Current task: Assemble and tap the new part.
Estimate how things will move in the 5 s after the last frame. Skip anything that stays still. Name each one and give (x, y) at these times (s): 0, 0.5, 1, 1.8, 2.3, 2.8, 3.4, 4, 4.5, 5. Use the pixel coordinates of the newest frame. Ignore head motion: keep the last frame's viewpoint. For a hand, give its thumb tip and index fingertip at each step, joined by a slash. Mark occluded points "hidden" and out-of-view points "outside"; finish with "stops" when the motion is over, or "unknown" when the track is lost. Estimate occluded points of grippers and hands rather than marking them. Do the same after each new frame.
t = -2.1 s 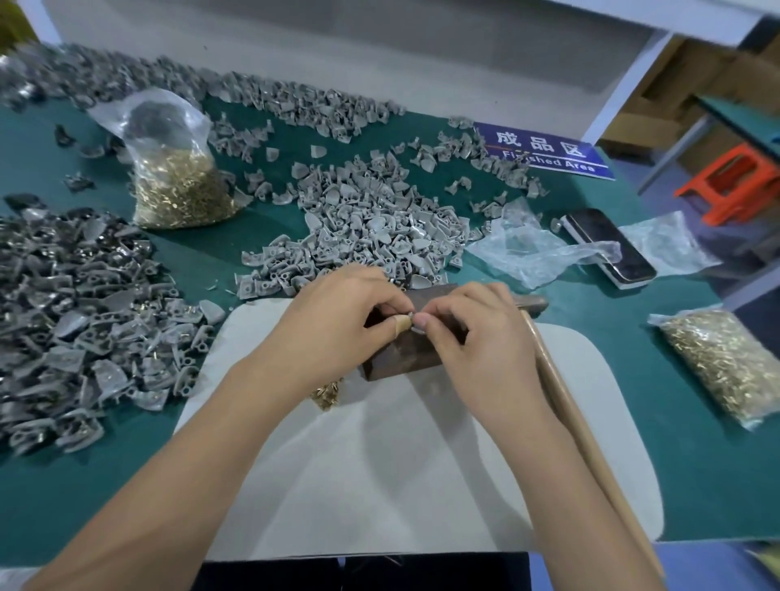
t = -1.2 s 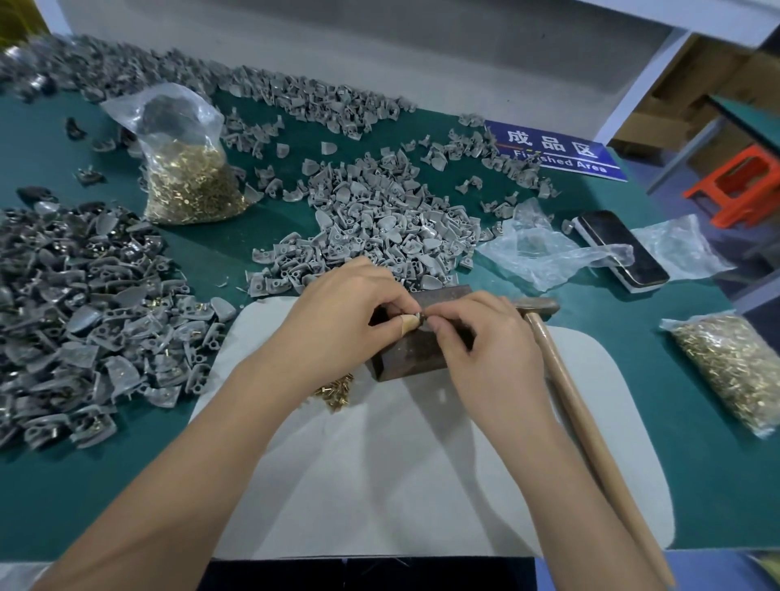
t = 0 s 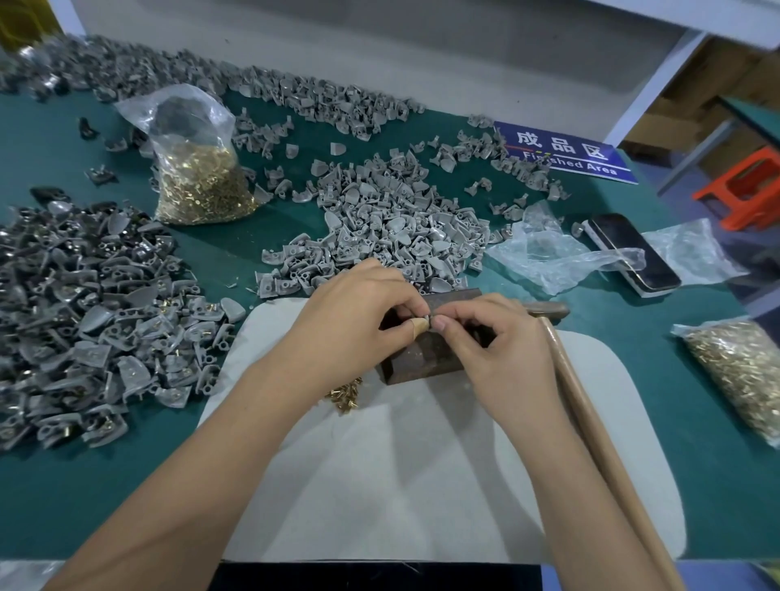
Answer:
wooden-handled hammer: (590, 419) (590, 419) (590, 419) (590, 419) (590, 419) (590, 419) (590, 419) (564, 355) (557, 308) (513, 305)
right hand: (436, 321)/(433, 320) (437, 319)/(433, 315) (438, 318)/(433, 311) (435, 303)/(427, 311) (434, 317)/(434, 318) (440, 320)/(434, 331) (436, 310)/(427, 317) (552, 341)/(569, 332) (566, 316)/(547, 339) (525, 305)/(525, 329)

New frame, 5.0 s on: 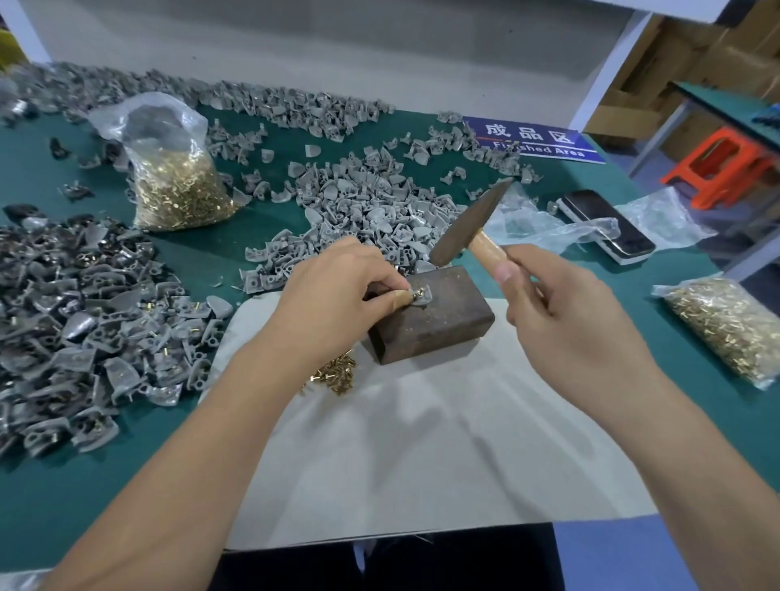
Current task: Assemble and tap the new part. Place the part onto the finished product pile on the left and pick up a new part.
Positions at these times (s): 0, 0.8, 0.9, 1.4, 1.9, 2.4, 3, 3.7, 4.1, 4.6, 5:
wooden-handled hammer: (492, 258) (470, 274) (482, 252) (543, 300) (576, 370) stops
small grey plastic part: (420, 295) (418, 296) (419, 294) (420, 293) (392, 295) (200, 314) hidden hidden hidden hidden hidden
small grey plastic part: hidden hidden hidden hidden hidden hidden hidden hidden (296, 291) (302, 302) (303, 305)
left hand: (413, 291)/(409, 291) (412, 292)/(408, 292) (412, 292)/(409, 290) (414, 288)/(408, 292) (383, 294)/(382, 293) (185, 318)/(187, 309) (205, 283)/(206, 266) (253, 276)/(256, 247) (293, 306)/(297, 288) (285, 319)/(286, 305) (290, 321)/(289, 309)
right hand: (505, 261)/(508, 289) (484, 280)/(488, 305) (494, 272)/(489, 292) (557, 322)/(535, 282) (405, 294)/(400, 288) (215, 308)/(207, 310) (284, 263)/(273, 267) (362, 265)/(352, 266) (346, 304)/(341, 303) (358, 340)/(346, 326) (347, 323)/(346, 322)

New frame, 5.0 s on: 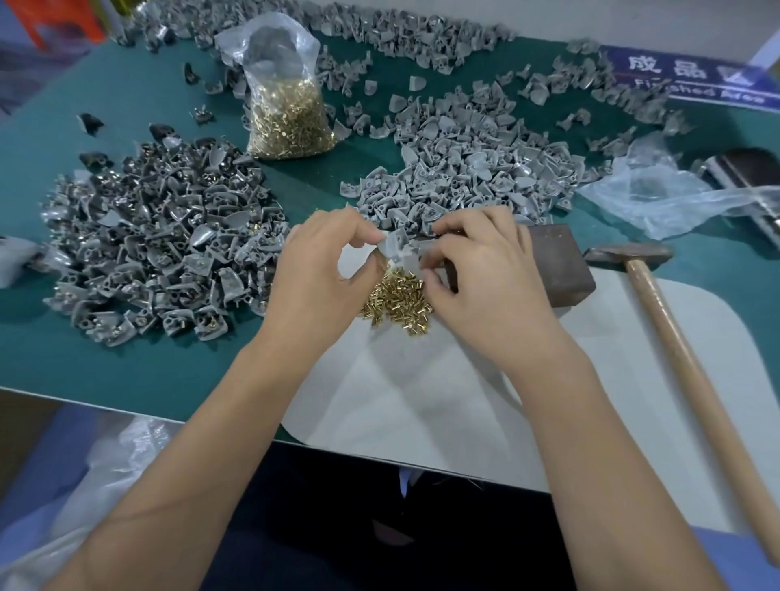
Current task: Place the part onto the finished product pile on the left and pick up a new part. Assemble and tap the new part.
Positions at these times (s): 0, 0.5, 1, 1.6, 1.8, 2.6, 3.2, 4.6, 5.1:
small grey plastic part: (390, 244) (469, 215) (540, 241) (509, 246) (505, 250) (500, 245) (488, 231) stops
left hand: (375, 258)/(377, 246) (462, 230)/(463, 248) (536, 244)/(538, 238) (497, 246)/(493, 240) (490, 243)/(490, 240) (490, 242)/(488, 241) (484, 227)/(480, 231) stops
right hand: (430, 269)/(429, 268) (501, 223)/(492, 205) (560, 233)/(548, 226) (539, 240)/(532, 235) (526, 249)/(521, 248) (512, 241)/(509, 240) (499, 224)/(494, 229) (497, 219)/(486, 226) (494, 222)/(492, 222)

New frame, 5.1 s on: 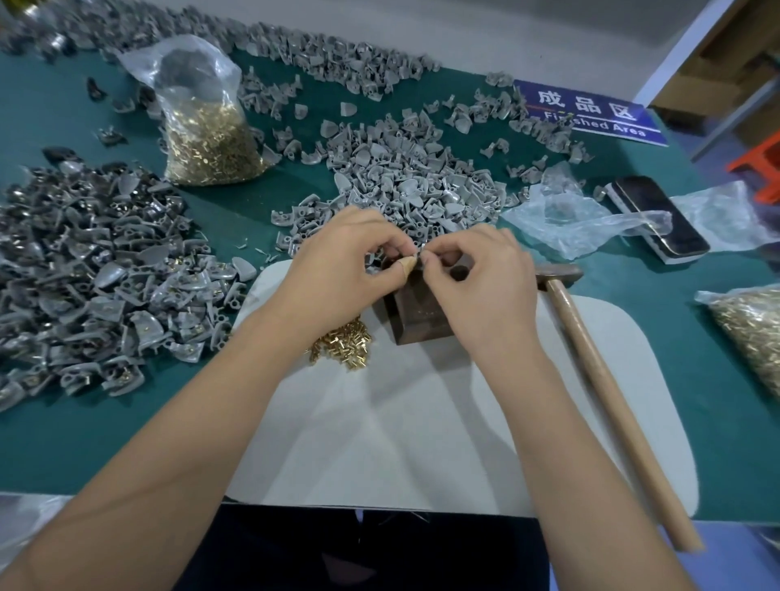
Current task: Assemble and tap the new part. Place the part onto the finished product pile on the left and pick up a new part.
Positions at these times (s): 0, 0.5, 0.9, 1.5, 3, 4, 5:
wooden-handled hammer: (604, 385) (604, 385) (604, 385) (568, 275) (512, 252) (585, 375) (585, 375)
small grey plastic part: (418, 260) (418, 263) (433, 269) (436, 273) (434, 273) (438, 273) hidden
left hand: (414, 259)/(414, 256) (413, 260)/(410, 257) (422, 269)/(419, 266) (426, 269)/(424, 268) (424, 269)/(423, 268) (428, 269)/(424, 268) (245, 304)/(244, 298)
right hand: (426, 252)/(423, 253) (428, 254)/(419, 258) (495, 253)/(484, 251) (575, 277)/(559, 309) (514, 244)/(519, 282) (451, 268)/(447, 252) (307, 262)/(305, 265)

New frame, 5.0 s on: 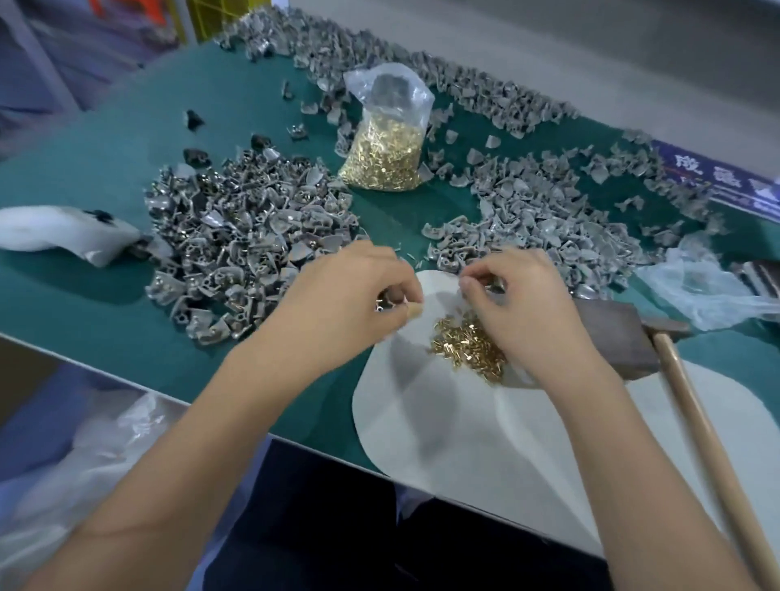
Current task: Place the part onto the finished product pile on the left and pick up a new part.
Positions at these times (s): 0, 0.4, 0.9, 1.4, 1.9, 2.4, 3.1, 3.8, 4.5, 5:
small grey plastic part: hidden (493, 292) (523, 290) (540, 293) (488, 297) (470, 270) (478, 279) (481, 284) (479, 289) (449, 271)
left hand: (417, 303)/(417, 298) (445, 333)/(437, 329) (511, 282)/(511, 294) (528, 278)/(523, 286) (482, 294)/(474, 288) (453, 260)/(453, 254) (459, 280)/(470, 270) (462, 291)/(467, 283) (455, 290)/(465, 281) (439, 267)/(443, 258)
right hand: (465, 278)/(459, 279) (501, 289)/(493, 292) (524, 286)/(520, 276) (540, 294)/(534, 290) (509, 316)/(504, 310) (486, 330)/(465, 311) (479, 344)/(458, 330) (482, 348)/(464, 338) (516, 348)/(501, 330) (482, 332)/(461, 318)

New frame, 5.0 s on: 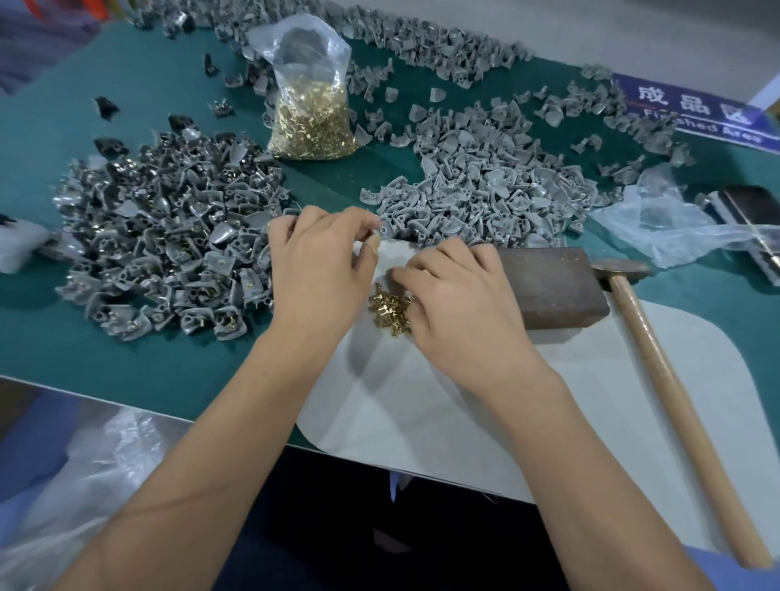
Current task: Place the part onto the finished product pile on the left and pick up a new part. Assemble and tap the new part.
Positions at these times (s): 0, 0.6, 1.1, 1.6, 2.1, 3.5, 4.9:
small grey plastic part: (375, 234) (351, 225) (377, 235) (386, 238) (455, 220) (530, 268) (530, 268)
left hand: (369, 231)/(374, 222) (339, 226)/(343, 215) (365, 239)/(371, 229) (373, 243)/(379, 232) (439, 223)/(449, 207) (527, 219)/(527, 205) (535, 246)/(550, 232)
right hand: (418, 295)/(401, 284) (382, 298)/(364, 283) (390, 311)/(383, 305) (409, 287)/(395, 267) (491, 217)/(485, 216) (550, 198)/(585, 165) (582, 238)/(574, 245)

